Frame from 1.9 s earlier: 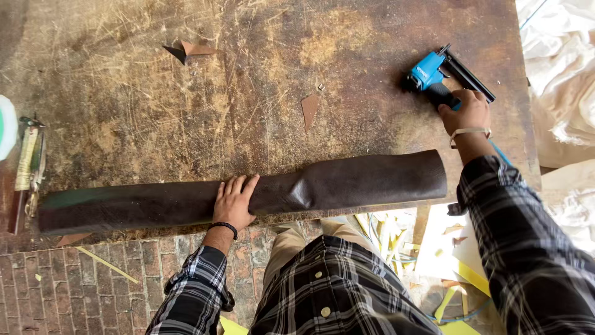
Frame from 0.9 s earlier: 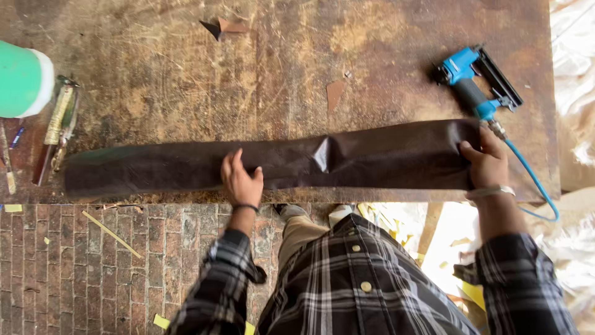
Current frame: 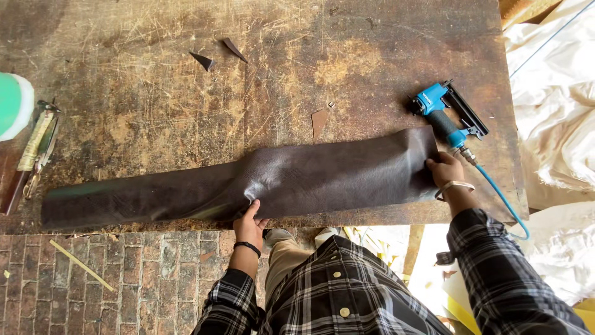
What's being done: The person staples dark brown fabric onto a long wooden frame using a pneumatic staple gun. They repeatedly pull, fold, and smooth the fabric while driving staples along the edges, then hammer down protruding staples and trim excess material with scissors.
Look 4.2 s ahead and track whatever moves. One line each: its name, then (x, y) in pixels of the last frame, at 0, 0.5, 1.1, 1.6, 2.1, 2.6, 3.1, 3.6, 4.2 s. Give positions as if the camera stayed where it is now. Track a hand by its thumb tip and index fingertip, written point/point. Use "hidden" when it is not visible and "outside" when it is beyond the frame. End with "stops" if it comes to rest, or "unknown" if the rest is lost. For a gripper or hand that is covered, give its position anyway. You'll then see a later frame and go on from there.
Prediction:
long wooden board covered in dark brown fabric: (260, 182) (257, 179) (269, 189) (255, 189) (240, 199) (221, 193) (213, 167) (223, 164) (230, 207)
left hand: (257, 200)/(257, 199) (253, 203)/(253, 200) (195, 206)/(207, 197) (80, 230)/(80, 224) (74, 244)/(77, 250) (92, 224)/(94, 235) (111, 200)/(118, 199) (97, 192)/(112, 200) (59, 175)/(74, 181)
right hand: (429, 158)/(432, 155) (427, 152)/(440, 143) (322, 191)/(327, 162) (320, 185)/(318, 154) (235, 221)/(233, 199) (216, 211)/(208, 189) (206, 189)/(211, 162) (209, 187)/(233, 176) (235, 216)/(239, 209)

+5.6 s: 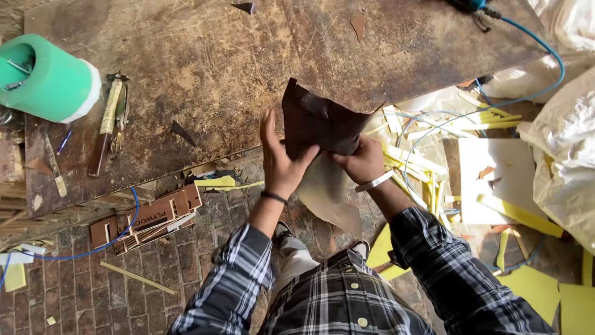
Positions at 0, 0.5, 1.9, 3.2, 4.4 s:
long wooden board covered in dark brown fabric: (325, 154) (316, 145) (284, 173) (290, 176) (296, 156)
left hand: (316, 146)/(270, 112) (283, 144)/(288, 146) (260, 164)/(263, 163) (263, 169)/(275, 155) (292, 141)/(269, 120)
right hand: (329, 152)/(333, 138) (313, 147)/(325, 136) (291, 177)/(278, 151) (293, 141)/(282, 150) (290, 127)/(284, 136)

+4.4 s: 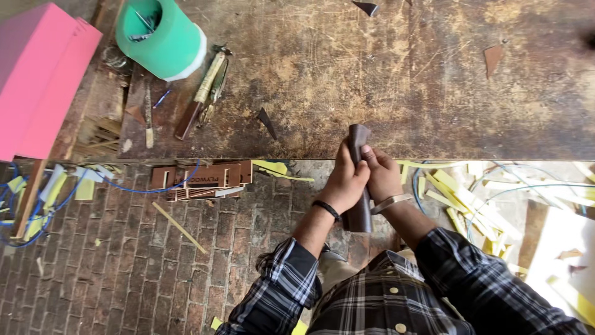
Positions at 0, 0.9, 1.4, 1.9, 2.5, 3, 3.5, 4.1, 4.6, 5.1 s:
long wooden board covered in dark brown fabric: (358, 177) (337, 195) (338, 194) (327, 183) (322, 189) (318, 181) (325, 186) (329, 184) (321, 185) (330, 186)
blue pneumatic staple gun: hidden (594, 57) (551, 88) (413, 160) (360, 157) (361, 172) (373, 174) (383, 166) (438, 118) (453, 118)
left hand: (361, 162)/(345, 132) (304, 181)/(283, 179) (309, 179)/(291, 168) (312, 166)/(292, 135) (314, 177)/(297, 138) (309, 168)/(291, 148) (318, 185)/(288, 145) (321, 189)/(296, 146) (309, 191)/(294, 159) (321, 192)/(306, 163)
right hand: (363, 146)/(352, 152) (541, 110)/(579, 76) (528, 116)/(546, 112) (386, 184)/(389, 177) (362, 179)/(360, 170) (363, 194)/(362, 184) (367, 193)/(365, 183) (369, 188)/(368, 176) (423, 137)/(421, 110) (355, 210)/(352, 171)

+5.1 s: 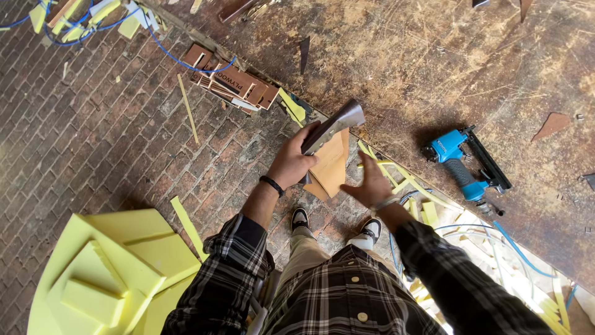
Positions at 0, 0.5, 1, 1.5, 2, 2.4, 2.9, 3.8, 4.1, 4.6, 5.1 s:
long wooden board covered in dark brown fabric: (327, 156) (373, 151) (350, 186) (333, 159) (326, 148) (354, 158) (348, 167) (347, 156) (342, 153) (337, 158) (353, 143)
left hand: (315, 158)/(317, 123) (348, 156)/(366, 128) (282, 166)/(303, 148) (301, 140)/(302, 141) (300, 124)/(296, 113) (332, 154)/(347, 138) (356, 146)/(356, 135) (346, 150)/(356, 115) (348, 146)/(349, 121) (345, 154)/(336, 140) (363, 124)/(376, 97)
right hand: (343, 191)/(363, 156) (342, 175)/(377, 155) (506, 278)/(513, 244) (379, 207)/(395, 204) (336, 174)/(354, 156) (348, 179)/(363, 174) (368, 154)/(385, 128) (376, 136)/(378, 129) (357, 151)/(367, 130) (373, 144)/(366, 145) (393, 128)/(407, 122)

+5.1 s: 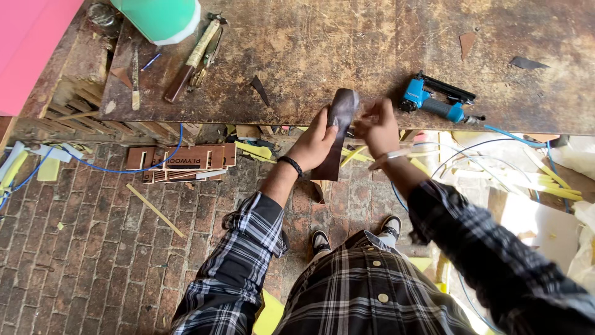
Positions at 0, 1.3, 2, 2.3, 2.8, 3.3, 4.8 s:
long wooden board covered in dark brown fabric: (333, 149) (309, 161) (311, 174) (310, 178) (303, 179) (307, 181) (423, 130)
blue pneumatic staple gun: (436, 99) (423, 112) (365, 140) (340, 142) (337, 165) (334, 160) (459, 225)
left hand: (334, 130)/(329, 109) (305, 150)/(291, 120) (297, 165)/(280, 136) (299, 166)/(280, 135) (293, 160)/(277, 137) (294, 151)/(281, 137) (258, 100)/(261, 95)
right hand: (360, 116)/(365, 108) (386, 135)/(393, 122) (371, 164)/(365, 156) (350, 165)/(345, 157) (351, 183)/(344, 174) (345, 181)/(342, 173) (443, 233)/(445, 237)

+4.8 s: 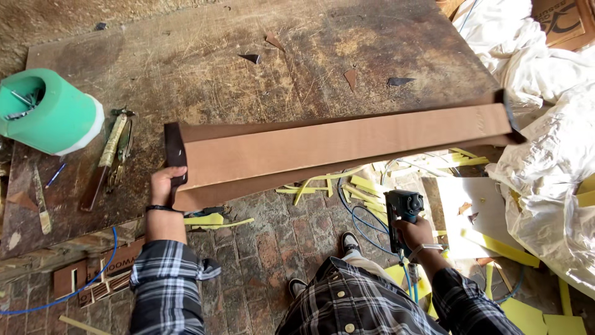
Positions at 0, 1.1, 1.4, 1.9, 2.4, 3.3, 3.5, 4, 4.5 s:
long wooden board covered in dark brown fabric: (344, 141) (299, 145) (308, 154) (323, 127) (320, 131) (325, 135) (326, 134) (328, 130) (317, 133)
blue pneumatic staple gun: (403, 212) (422, 174) (447, 140) (449, 115) (444, 124) stops
left hand: (185, 169)/(187, 164) (373, 141)/(373, 113) (375, 150)/(369, 118) (410, 109)/(405, 100) (416, 127)/(405, 108) (419, 126)/(406, 109) (421, 128)/(408, 108) (419, 130)/(408, 108) (417, 132)/(409, 115)
right hand: (395, 222)/(398, 225) (418, 173)/(424, 178) (449, 133)/(455, 125) (444, 116)/(451, 103) (419, 144)/(411, 152) (414, 147)/(413, 155) (417, 147)/(413, 153) (422, 136)/(422, 144) (408, 127)/(411, 132)

